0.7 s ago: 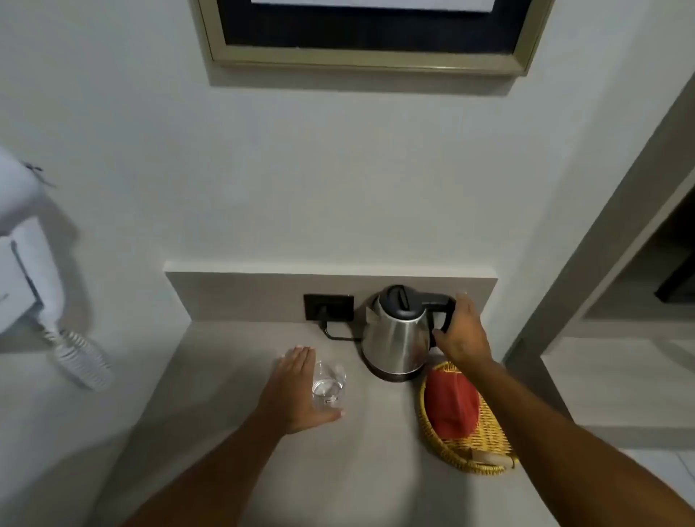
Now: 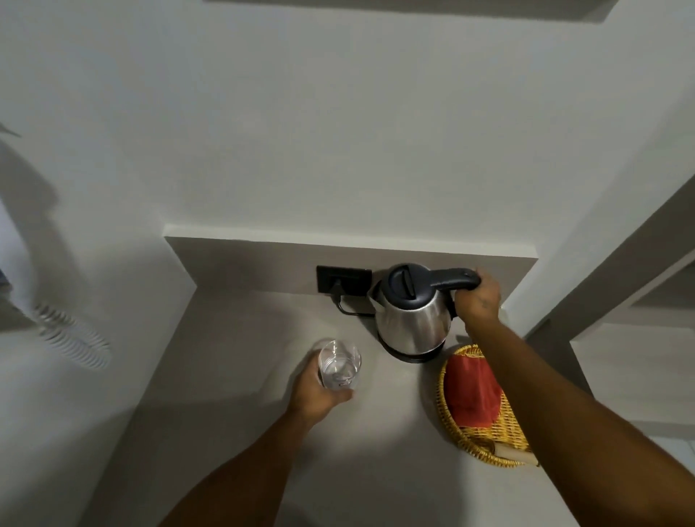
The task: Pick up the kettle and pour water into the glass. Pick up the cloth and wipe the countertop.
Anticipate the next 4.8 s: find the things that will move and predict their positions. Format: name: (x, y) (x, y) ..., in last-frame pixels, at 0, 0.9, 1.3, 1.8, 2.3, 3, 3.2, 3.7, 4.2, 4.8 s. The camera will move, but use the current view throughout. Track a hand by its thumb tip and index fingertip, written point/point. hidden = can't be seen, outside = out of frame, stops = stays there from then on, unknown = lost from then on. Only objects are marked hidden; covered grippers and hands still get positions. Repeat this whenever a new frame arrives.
stainless steel electric kettle: (413, 310) (387, 297) (388, 298) (401, 316) (410, 308) (422, 311) stops
clear drinking glass: (339, 366) (338, 368) (335, 369) (335, 370) (334, 369) (335, 370) (335, 370) (334, 370) (298, 355) (285, 352)
red cloth: (472, 390) (472, 390) (472, 390) (472, 390) (472, 390) (473, 374) (472, 374) (430, 368) (350, 367) (314, 379)
left hand: (352, 401)/(334, 355) (346, 403)/(332, 361) (345, 404)/(330, 360) (347, 404)/(333, 358) (347, 405)/(336, 361) (344, 409)/(322, 357) (344, 407)/(316, 358) (347, 398)/(327, 349) (317, 376)/(303, 338) (302, 374)/(285, 339)
right hand: (461, 286)/(457, 278) (382, 266)/(374, 267) (386, 263)/(380, 263) (444, 288)/(436, 276) (460, 293)/(460, 282) (448, 371)/(468, 362) (449, 369)/(468, 360) (415, 368)/(432, 352) (328, 375)/(337, 353) (297, 396)/(308, 364)

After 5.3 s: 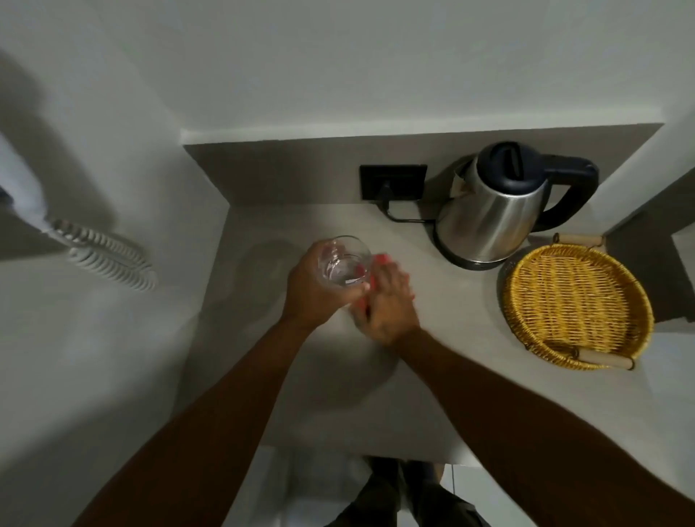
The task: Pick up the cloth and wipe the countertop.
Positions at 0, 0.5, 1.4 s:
clear drinking glass: (344, 264) (395, 279) (375, 282)
red cloth: (379, 278) (452, 291) (548, 266)
left hand: (366, 287)/(343, 251) (414, 305)/(394, 262) (394, 323)/(368, 282)
right hand: (354, 298)/(364, 266) (427, 305)/(433, 280) (524, 267)/(547, 251)

